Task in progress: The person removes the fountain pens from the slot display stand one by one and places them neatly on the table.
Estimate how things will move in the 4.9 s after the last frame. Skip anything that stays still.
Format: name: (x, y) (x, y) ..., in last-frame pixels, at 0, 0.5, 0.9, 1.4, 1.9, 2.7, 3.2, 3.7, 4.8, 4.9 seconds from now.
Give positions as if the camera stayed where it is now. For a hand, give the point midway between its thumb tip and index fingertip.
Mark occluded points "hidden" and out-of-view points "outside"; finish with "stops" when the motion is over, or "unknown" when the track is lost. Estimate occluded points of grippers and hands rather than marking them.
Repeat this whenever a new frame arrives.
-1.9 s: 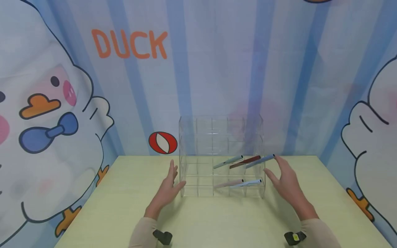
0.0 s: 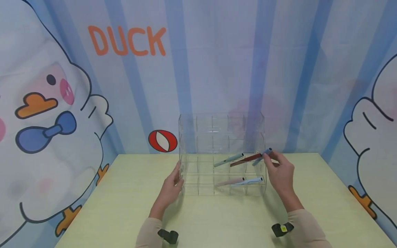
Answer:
blue fountain pen: (262, 157) (267, 153) (268, 150) (267, 146) (265, 148) (263, 153) (259, 159) (258, 162) (236, 188) (235, 190)
right hand: (260, 152) (266, 148) (268, 146) (267, 144) (266, 145) (265, 149) (263, 153) (261, 153) (234, 170) (232, 172)

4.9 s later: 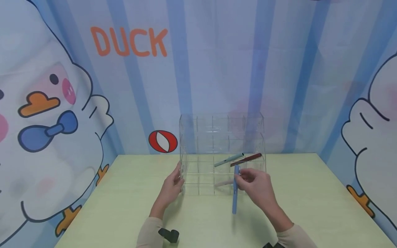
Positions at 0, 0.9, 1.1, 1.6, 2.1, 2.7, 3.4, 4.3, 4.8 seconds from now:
blue fountain pen: (235, 189) (233, 212) (233, 215) (231, 219) (229, 220) (226, 221) (223, 225) stops
right hand: (233, 171) (226, 192) (227, 195) (225, 198) (223, 201) (222, 202) (220, 206) (221, 201) (224, 191)

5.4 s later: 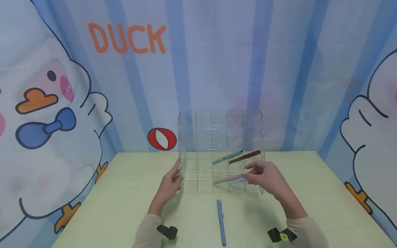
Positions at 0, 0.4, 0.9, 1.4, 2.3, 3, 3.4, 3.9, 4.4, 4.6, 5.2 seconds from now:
right hand: (240, 168) (243, 162) (249, 154) (254, 151) (254, 149) (250, 149) (248, 150) (248, 150) (247, 149) (248, 149) (252, 147)

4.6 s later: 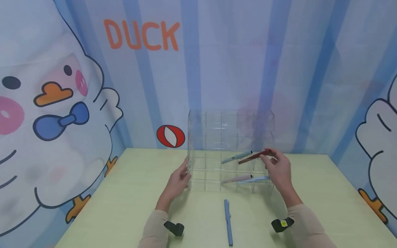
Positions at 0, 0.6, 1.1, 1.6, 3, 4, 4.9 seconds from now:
dark red fountain pen: (255, 156) (260, 154) (265, 152) (273, 151) (268, 165) (261, 191) (250, 202)
right hand: (257, 150) (262, 148) (269, 146) (277, 144) (271, 148) (257, 167) (245, 177)

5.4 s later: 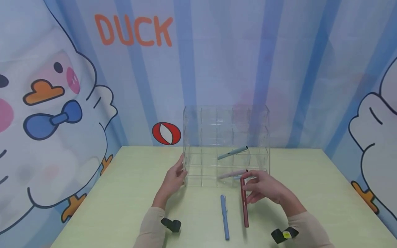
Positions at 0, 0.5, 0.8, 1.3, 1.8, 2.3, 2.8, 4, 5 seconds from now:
dark red fountain pen: (244, 203) (239, 209) (237, 211) (235, 214) (234, 216) stops
right hand: (238, 177) (232, 184) (230, 186) (229, 190) (228, 192) (227, 194) stops

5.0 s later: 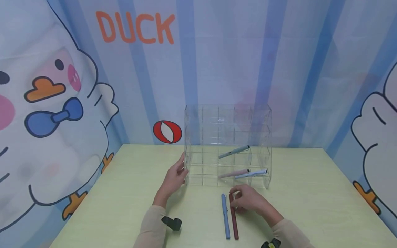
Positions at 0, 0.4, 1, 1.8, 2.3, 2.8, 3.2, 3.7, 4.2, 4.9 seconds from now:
right hand: (227, 194) (228, 192) (230, 185) (232, 179) (232, 175) (239, 161) (243, 153) (242, 147) (241, 143) (238, 142)

